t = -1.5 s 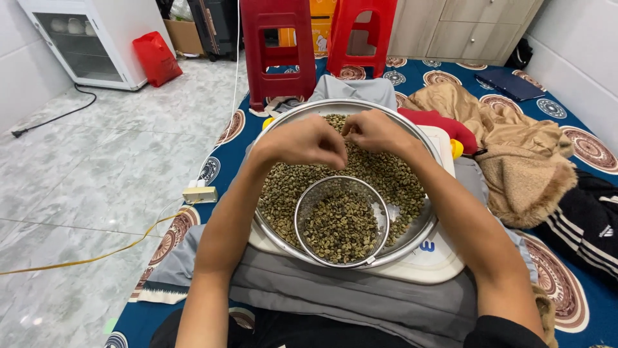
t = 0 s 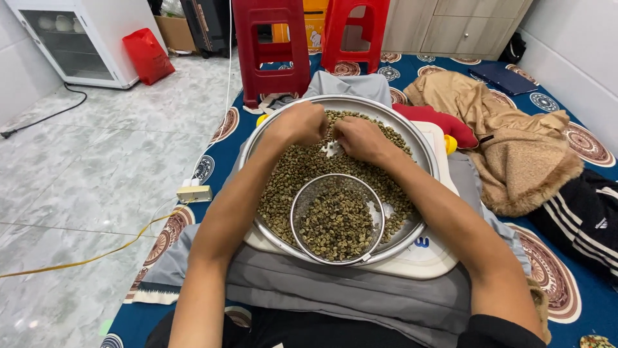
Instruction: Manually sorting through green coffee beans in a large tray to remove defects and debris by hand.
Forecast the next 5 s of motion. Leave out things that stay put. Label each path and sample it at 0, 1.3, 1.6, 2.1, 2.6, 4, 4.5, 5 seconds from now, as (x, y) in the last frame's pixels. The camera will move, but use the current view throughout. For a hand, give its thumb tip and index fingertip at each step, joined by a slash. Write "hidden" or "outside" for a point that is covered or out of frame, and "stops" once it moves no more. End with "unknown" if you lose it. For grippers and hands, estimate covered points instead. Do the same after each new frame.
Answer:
left hand: (320, 140)/(322, 138) (336, 201)/(339, 199) (334, 177)/(331, 177) (324, 126)/(328, 119) (320, 124)/(323, 124) (324, 131)/(325, 129) (339, 128)/(340, 124) (344, 145)/(340, 129)
right hand: (339, 137)/(338, 134) (359, 169)/(356, 162) (347, 180)/(347, 182) (343, 133)/(361, 106) (346, 130)/(345, 124) (351, 127)/(351, 124) (347, 131)/(349, 130) (351, 128)/(358, 127)

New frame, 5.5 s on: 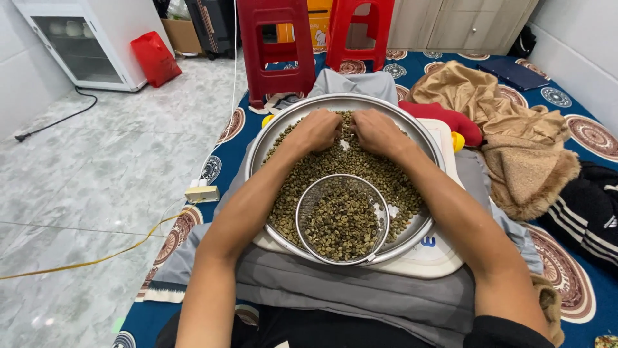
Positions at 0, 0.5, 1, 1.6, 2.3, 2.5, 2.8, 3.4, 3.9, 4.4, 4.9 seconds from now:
left hand: (338, 133)/(332, 136) (340, 136)/(339, 137) (336, 134)/(339, 134) (337, 129)/(336, 132) (335, 128)/(338, 127) (342, 136)/(343, 135) (345, 139)/(342, 138) (341, 131)/(337, 133) (338, 128)/(340, 129) (351, 134)/(351, 134) (358, 164)/(358, 167)
right hand: (353, 130)/(359, 129) (355, 133)/(356, 132) (353, 133)/(354, 133) (356, 129)/(358, 129) (349, 142)/(352, 141) (349, 137)/(355, 135) (359, 132)/(360, 130) (356, 131)/(354, 127) (360, 134)/(360, 132) (365, 129)/(367, 125) (360, 139)/(359, 137)

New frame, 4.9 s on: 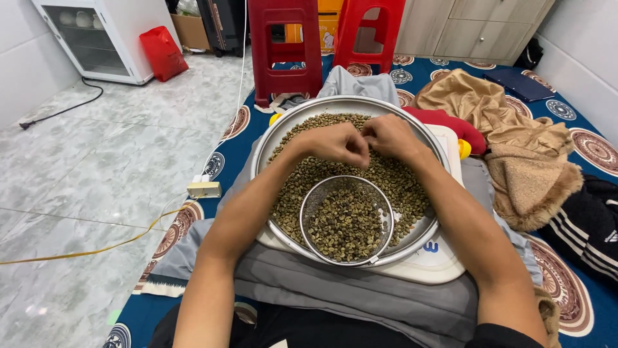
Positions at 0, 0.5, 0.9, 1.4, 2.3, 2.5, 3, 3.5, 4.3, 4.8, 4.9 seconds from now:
green coffee beans: (351, 166) (351, 157) (346, 159) (351, 162) (349, 157) (349, 157) (349, 158) (362, 158) (352, 156) stops
left hand: (366, 165)/(366, 168) (350, 136)/(347, 136) (345, 136)/(342, 139) (352, 157)/(351, 148) (342, 136)/(345, 137) (343, 135)/(344, 136) (346, 138)/(340, 134) (355, 175)/(359, 173) (349, 134)/(349, 132) (348, 135)/(348, 136) (350, 130)/(352, 133)
right hand: (367, 140)/(367, 138) (365, 138)/(365, 134) (357, 162)/(352, 162) (354, 149)/(356, 132) (365, 137)/(361, 133) (365, 137)/(360, 134) (357, 131)/(359, 131) (377, 135)/(378, 135) (370, 140)/(372, 138) (372, 137)/(369, 137) (374, 135)/(372, 134)

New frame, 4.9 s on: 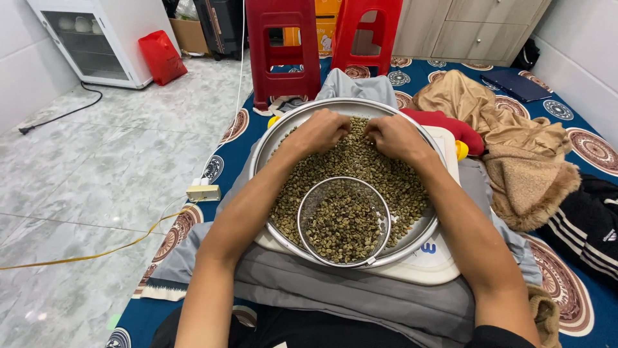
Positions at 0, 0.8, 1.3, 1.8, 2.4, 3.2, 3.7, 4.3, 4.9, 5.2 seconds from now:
green coffee beans: (349, 158) (353, 162) (351, 158) (350, 157) (349, 161) (350, 157) (318, 157) (282, 158) (351, 153) (354, 156)
left hand: (346, 131)/(348, 134) (361, 145)/(361, 141) (348, 135)/(347, 136) (352, 131)/(350, 131) (351, 150)/(353, 138) (347, 124)/(344, 128) (317, 123)/(319, 120) (266, 133)/(267, 128) (345, 131)/(344, 129) (365, 144)/(365, 143)
right hand: (370, 135)/(367, 135) (374, 143)/(376, 142) (370, 137)/(375, 135) (374, 134)/(371, 131) (360, 142)/(354, 134) (368, 134)/(369, 131) (329, 164)/(327, 162) (277, 143)/(277, 138) (365, 135)/(367, 132) (363, 137)/(364, 133)

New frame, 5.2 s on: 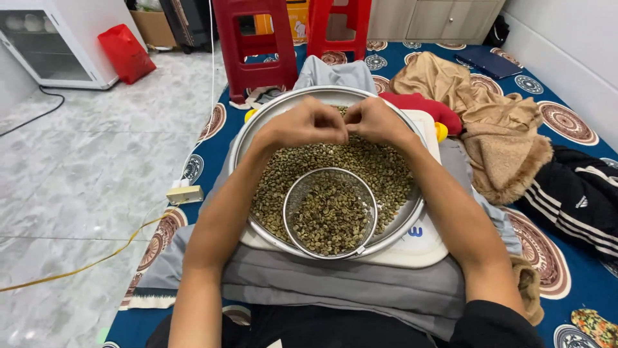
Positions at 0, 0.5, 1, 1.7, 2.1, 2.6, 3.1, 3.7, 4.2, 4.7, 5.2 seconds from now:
green coffee beans: (335, 154) (335, 153) (324, 151) (337, 155) (337, 150) (337, 151) (357, 163) (337, 154) stops
left hand: (345, 141)/(344, 140) (323, 144)/(321, 141) (328, 130)/(324, 130) (335, 137)/(338, 134) (328, 123)/(330, 124) (328, 123)/(328, 127) (348, 170)/(351, 169) (333, 138)/(332, 134) (324, 125)/(321, 121) (338, 135)/(335, 131) (331, 130)/(334, 116)
right hand: (343, 133)/(343, 128) (342, 136)/(342, 136) (338, 178)/(330, 180) (354, 138)/(350, 132) (355, 121)/(353, 118) (351, 123)/(348, 117) (342, 149)/(340, 137) (347, 124)/(340, 114) (349, 133)/(354, 129) (347, 128)/(350, 126) (350, 166)/(353, 165)

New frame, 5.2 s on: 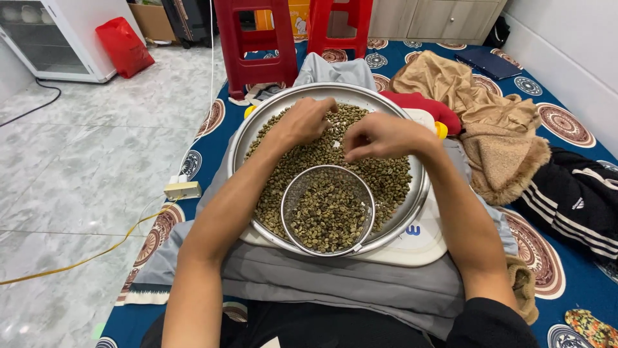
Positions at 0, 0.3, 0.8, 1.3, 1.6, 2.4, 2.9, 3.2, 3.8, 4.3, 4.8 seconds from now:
green coffee beans: (332, 148) (334, 147) (336, 147) (353, 148) (335, 151) (332, 142) stops
left hand: (329, 124)/(332, 110) (320, 129)/(329, 119) (323, 127)/(331, 122) (339, 185)/(349, 182) (338, 140)/(341, 138) (326, 122)/(331, 123) (332, 135)/(337, 122) (311, 127)/(316, 127) (324, 125)/(323, 123) (324, 120)/(325, 121) (327, 122)/(333, 123)
right hand: (347, 160)/(350, 160) (382, 188)/(387, 174) (388, 202)/(383, 201) (340, 128)/(333, 124) (379, 155)/(379, 149) (350, 107)/(345, 107) (340, 146)/(339, 125) (354, 126)/(353, 125) (348, 127)/(344, 123) (353, 124)/(351, 121) (351, 122)/(348, 115)

